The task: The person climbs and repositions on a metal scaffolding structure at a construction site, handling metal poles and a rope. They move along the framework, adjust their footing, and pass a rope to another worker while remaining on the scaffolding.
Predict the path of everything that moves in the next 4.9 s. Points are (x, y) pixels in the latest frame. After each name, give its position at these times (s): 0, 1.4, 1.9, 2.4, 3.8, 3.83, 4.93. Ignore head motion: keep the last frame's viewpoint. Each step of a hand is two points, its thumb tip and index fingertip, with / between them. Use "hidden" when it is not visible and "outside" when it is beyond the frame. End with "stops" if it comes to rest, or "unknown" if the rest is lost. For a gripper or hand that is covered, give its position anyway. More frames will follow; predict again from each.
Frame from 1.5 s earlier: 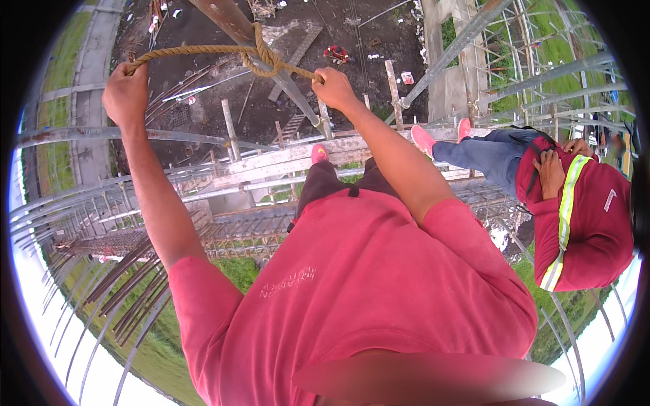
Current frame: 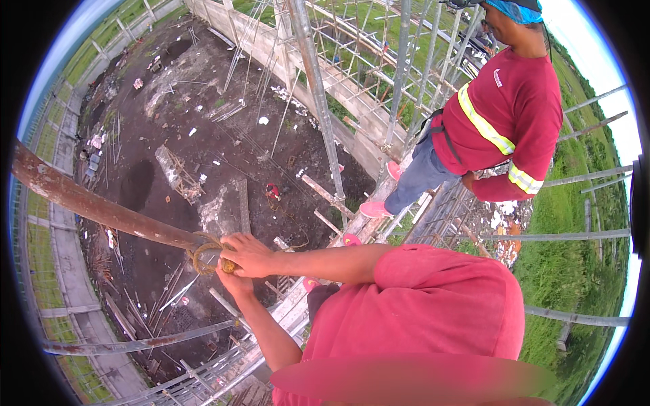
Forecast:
yellow twisted rope: (208, 254) (256, 267) (258, 264) (245, 238) (268, 259) (269, 259) (271, 252)
left hand: (218, 261)/(226, 248) (242, 250)/(238, 251) (240, 246)/(243, 251) (232, 245)/(237, 248) (254, 246)/(225, 264) (254, 246)/(223, 263) (79, 165)/(70, 184)
right hand: (236, 271)/(222, 255) (278, 282)/(284, 269) (289, 271)/(294, 262) (270, 221)/(254, 241) (296, 278)/(301, 270) (296, 279)/(301, 270) (313, 259)/(314, 254)

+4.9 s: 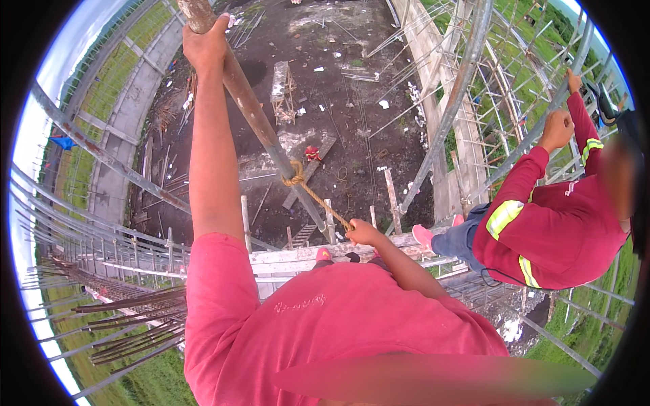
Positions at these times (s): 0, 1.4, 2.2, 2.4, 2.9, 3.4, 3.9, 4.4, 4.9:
yellow twisted rope: (321, 203) (321, 202) (323, 204) (323, 204) (326, 202) (335, 202) (341, 204) (364, 163) (374, 162)
right hand: (348, 234)/(351, 232) (355, 235)/(356, 227) (357, 230)/(358, 224) (356, 230)/(358, 226) (361, 231)/(361, 225) (376, 230)/(377, 225) (392, 231)/(392, 227) (419, 155)/(422, 152) (439, 141)/(463, 130)

